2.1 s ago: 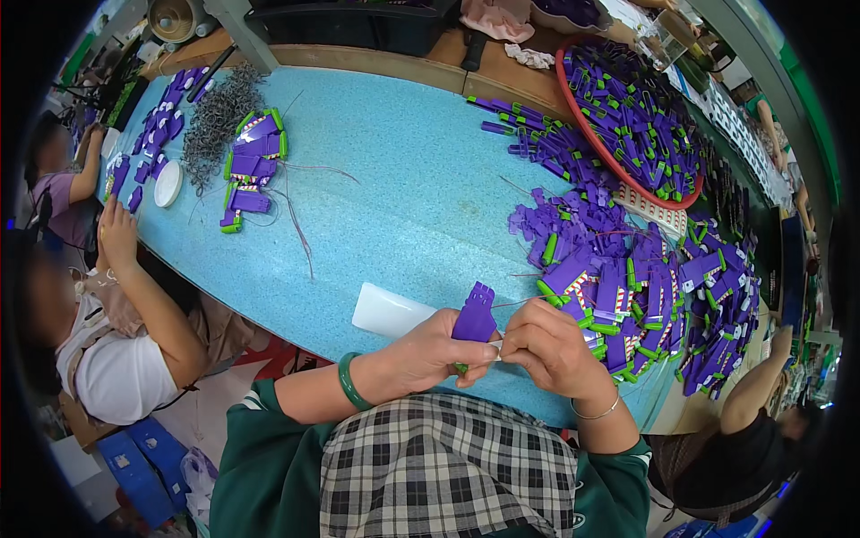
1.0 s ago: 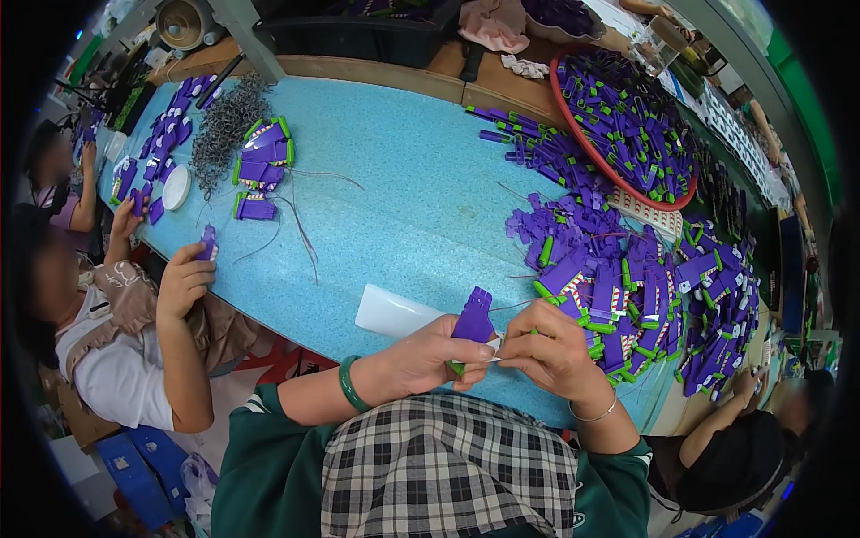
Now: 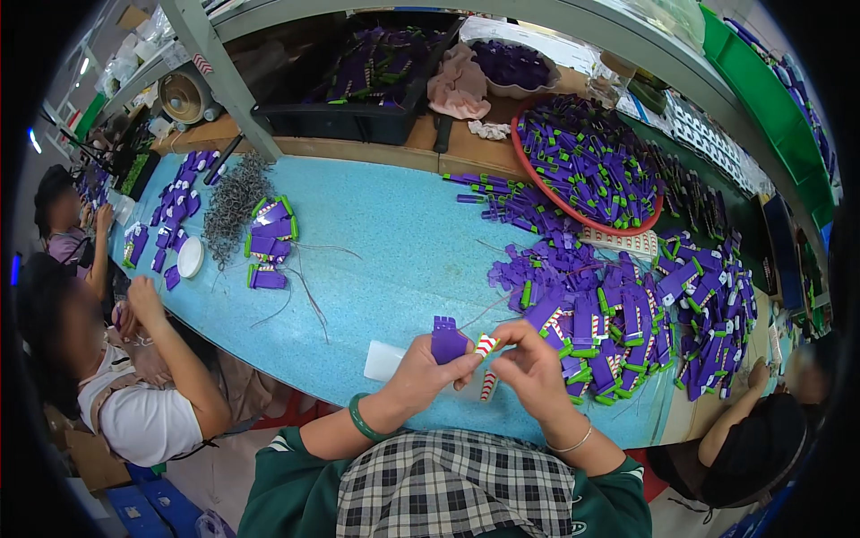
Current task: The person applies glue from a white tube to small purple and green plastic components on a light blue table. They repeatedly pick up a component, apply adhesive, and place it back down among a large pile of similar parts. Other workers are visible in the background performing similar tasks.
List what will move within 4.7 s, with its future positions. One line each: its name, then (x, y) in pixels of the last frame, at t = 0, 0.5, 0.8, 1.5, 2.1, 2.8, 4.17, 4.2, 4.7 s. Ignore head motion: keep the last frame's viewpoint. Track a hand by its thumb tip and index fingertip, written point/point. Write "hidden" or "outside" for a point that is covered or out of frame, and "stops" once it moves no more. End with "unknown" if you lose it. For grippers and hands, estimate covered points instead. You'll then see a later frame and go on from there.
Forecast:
purple and green plastic component: (449, 344) (468, 333) (470, 336) (474, 344) (486, 367) (483, 366) (498, 352) (500, 349) (493, 349)
red and white striped sticker: (485, 346) (495, 340) (493, 341) (497, 351) (480, 362) (494, 369) (511, 355) (514, 353) (509, 344)
left hand: (476, 356)/(472, 363) (471, 348)/(482, 325) (473, 353)/(486, 327) (488, 369)/(492, 345) (490, 355)/(496, 385) (467, 364)/(469, 371) (496, 357)/(488, 357) (500, 356)/(492, 357) (461, 204)/(461, 199)
right hand: (491, 361)/(496, 340) (487, 354)/(493, 348) (486, 355)/(490, 347) (488, 358)/(500, 358) (465, 382)/(471, 343) (495, 348)/(491, 350) (489, 373)/(491, 353) (488, 369)/(492, 349) (508, 365)/(501, 334)

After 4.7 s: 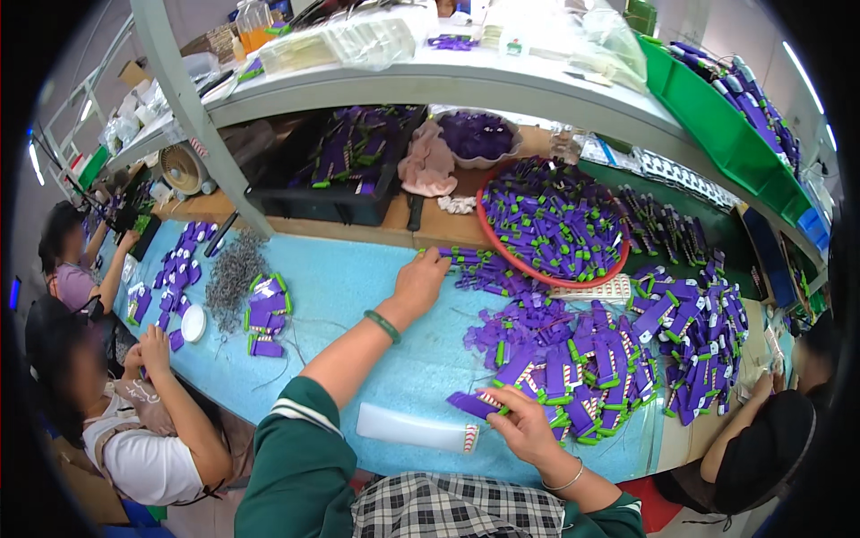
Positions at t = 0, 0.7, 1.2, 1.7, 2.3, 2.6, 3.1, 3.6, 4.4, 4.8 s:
purple and green plastic component: (474, 405) (475, 411) (459, 429) (450, 430) (417, 414) (327, 368) (432, 401) (444, 410) hidden hidden
red and white striped sticker: (489, 399) (485, 405) (465, 423) (464, 426) (382, 388) (341, 364) hidden hidden hidden hidden
left hand: (442, 274)/(441, 270) (443, 408)/(445, 395) (435, 418)/(442, 408) (465, 443)/(473, 432) (424, 424)/(425, 415) (327, 356)/(329, 349) (439, 385)/(445, 388) (466, 415)/(463, 408) (480, 446)/(478, 446) (485, 461)/(486, 467)
right hand: (490, 419)/(480, 392) (490, 423)/(478, 400) (470, 437)/(472, 420) (470, 449)/(479, 424) (510, 388)/(515, 384) (477, 341)/(474, 337) (456, 420)/(448, 413) (469, 412)/(466, 403) (480, 441)/(488, 433) (476, 444)/(479, 436)

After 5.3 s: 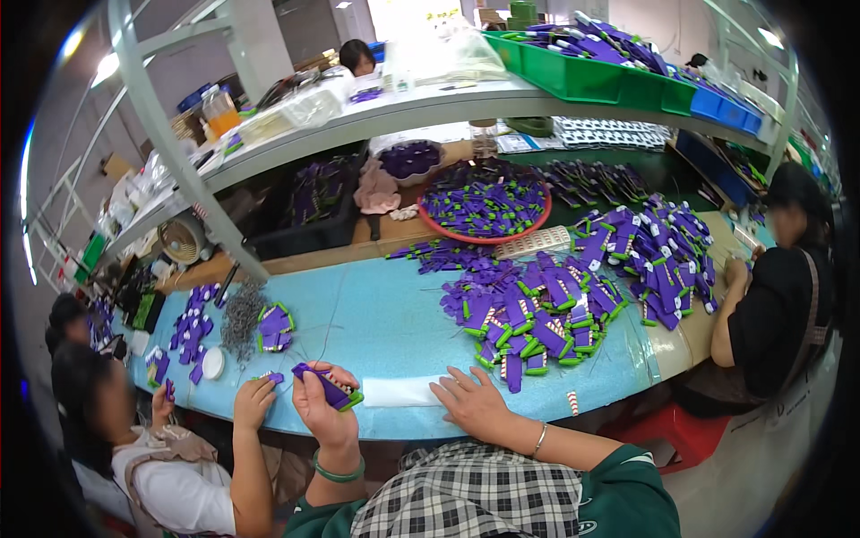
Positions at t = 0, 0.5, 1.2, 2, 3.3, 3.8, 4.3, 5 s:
purple and green plastic component: (327, 386) (305, 359) (335, 346) (362, 334) hidden hidden hidden hidden
white sticker backing sheet: (400, 391) (417, 322) (421, 269) stops
red and white striped sticker: (339, 382) (313, 352) (343, 342) (369, 333) hidden hidden hidden hidden
pile of purple and green components: (540, 317) (540, 317) (549, 325) (441, 352) (443, 337) stops
stack of purple and green components: hidden hidden hidden hidden (389, 367) (348, 358) (356, 367) (355, 338)
left hand: (303, 371)/(323, 368) (287, 347)/(297, 339) (521, 344)/(535, 324) (357, 321)/(378, 327) (395, 370)/(382, 372) (360, 373)/(347, 369) (362, 381)/(348, 363) (353, 334)/(354, 320)
right hand: (448, 408)/(437, 387) (468, 291)/(461, 286) (565, 344)/(561, 302) (465, 379)/(465, 331) (501, 370)/(490, 351) (510, 362)/(499, 343) (476, 307)/(466, 296) (427, 85)/(431, 70)

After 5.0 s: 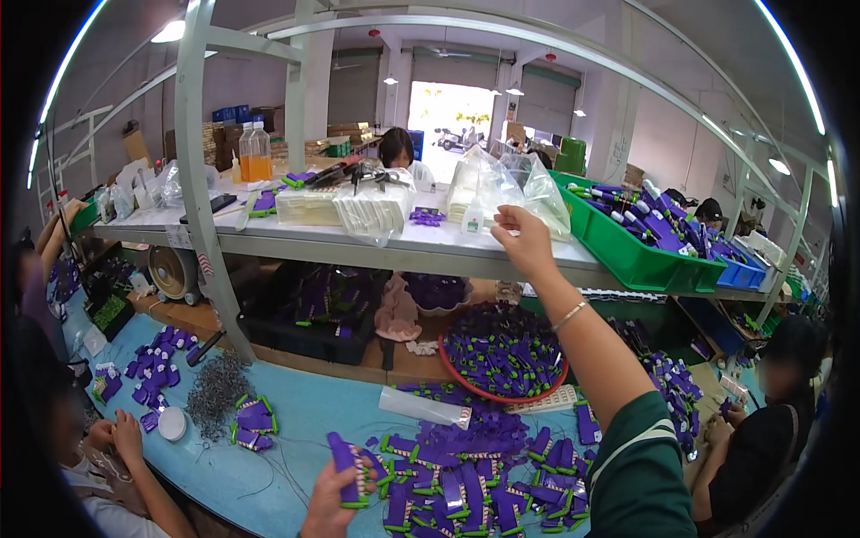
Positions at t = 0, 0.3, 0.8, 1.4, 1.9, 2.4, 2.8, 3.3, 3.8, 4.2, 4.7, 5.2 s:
small white glue bottle: (473, 219) (474, 217) (485, 468) (487, 500) (484, 501) (486, 503) (481, 507) (486, 507) (482, 506) (481, 511) stops
stack of purple and green components: (351, 471) (353, 467) (412, 482) (436, 496) (435, 497) (435, 491) (440, 495) (429, 486) (427, 485) (432, 487) (420, 480) (418, 480)
left hand: (351, 467)/(351, 451) (361, 467)/(361, 448) (429, 492)/(431, 475) (448, 508)/(452, 491) (449, 515)/(451, 489) (449, 508)/(445, 486) (451, 509)/(444, 482) (444, 501)/(445, 477) (443, 504)/(443, 475) (444, 504)/(440, 476) (439, 496)/(436, 470) (437, 497)/(433, 469)
right hand: (492, 229)/(499, 211) (469, 222)/(484, 211) (477, 483)/(487, 457) (491, 507)/(487, 495) (486, 508)/(486, 495) (494, 512)/(487, 499) (487, 516)/(483, 502) (491, 514)/(486, 503) (489, 514)/(482, 501) (489, 518)/(480, 506) stops

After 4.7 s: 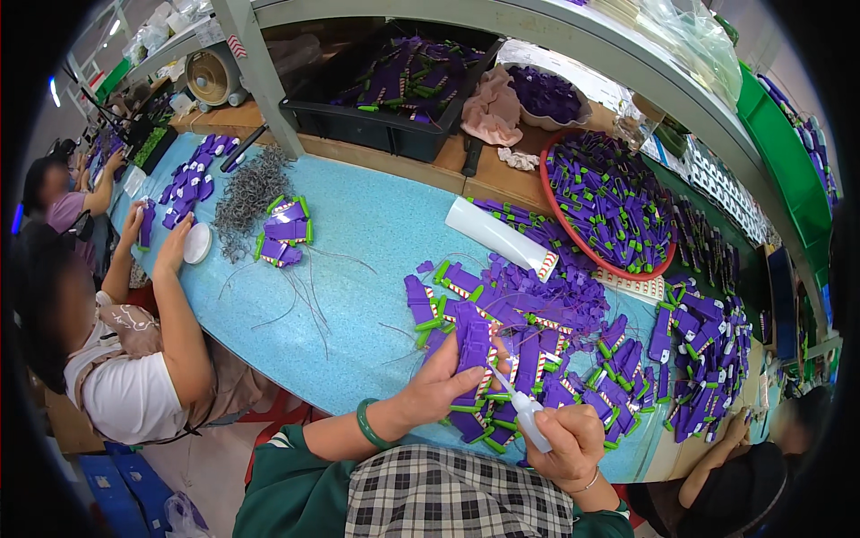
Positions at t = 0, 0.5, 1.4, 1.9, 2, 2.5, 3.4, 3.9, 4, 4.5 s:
stack of purple and green components: (473, 347) (471, 348) (440, 311) (343, 207) stops
stack of purple and green components: hidden hidden hidden hidden hidden (407, 254) (402, 276) (442, 264) (456, 280) (438, 288)
left hand: (487, 372)/(495, 331) (484, 373)/(492, 331) (453, 324)/(450, 292) (389, 216)/(385, 183) (461, 295)/(476, 268) (423, 267)/(424, 246) (398, 298)/(389, 280) (438, 283)/(444, 265) (444, 290)/(451, 271) (431, 300)/(432, 273)
right hand: (529, 422)/(534, 414) (529, 425)/(528, 412) (530, 424)/(530, 414) (532, 420)/(539, 412) (531, 420)/(538, 412) (534, 422)/(554, 417) (535, 423)/(548, 418) (535, 421)/(550, 416) (535, 421)/(551, 417) (529, 422)/(541, 414)

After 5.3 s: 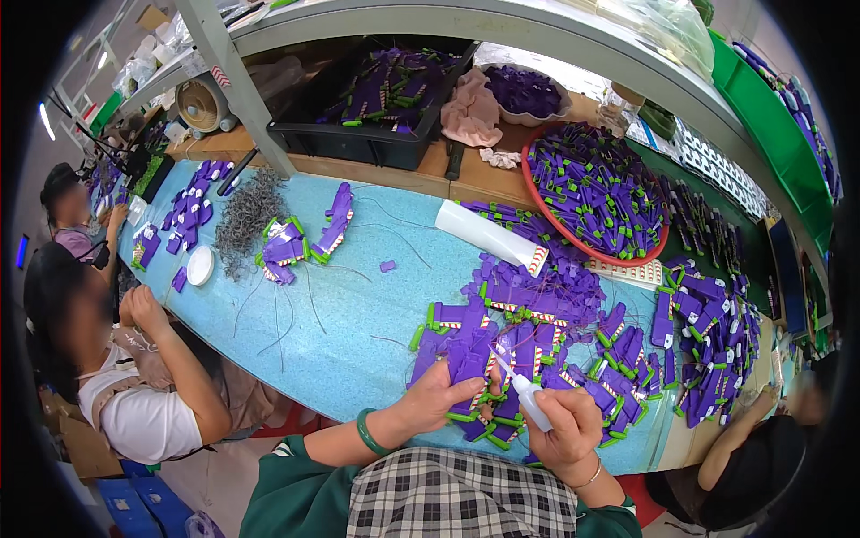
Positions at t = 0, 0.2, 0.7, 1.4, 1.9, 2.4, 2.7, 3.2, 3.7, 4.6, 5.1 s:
small white glue bottle: (531, 401) (529, 399) (533, 406) (525, 410) (524, 412) (517, 413) (523, 415) (521, 413) (518, 417) (530, 412) (533, 416)
stack of purple and green components: (469, 366) (470, 364) (476, 363) (475, 366) (474, 364) (480, 366) (467, 355) (468, 350) (469, 353) (359, 246) (359, 246)
purple and green plastic component: (451, 316) (451, 316) (451, 316) (451, 316) (451, 316) (451, 316) (451, 316) (451, 316) (451, 316) (451, 316) (440, 290)
left hand: (484, 381)/(496, 369) (484, 384)/(497, 372) (490, 382)/(494, 362) (491, 384)/(504, 375) (490, 385)/(499, 370) (490, 380)/(495, 360) (483, 371)/(495, 349) (482, 370)/(491, 346) (483, 370)/(476, 330) (415, 255)/(396, 220) (452, 301)/(448, 289)
right hand: (525, 405)/(536, 396) (522, 404)/(534, 394) (528, 409)/(537, 400) (529, 412)/(529, 402) (530, 415)/(525, 404) (523, 418)/(518, 407) (526, 417)/(525, 407) (523, 417)/(523, 405) (519, 420)/(518, 408) (527, 414)/(534, 404) (529, 419)/(538, 409)

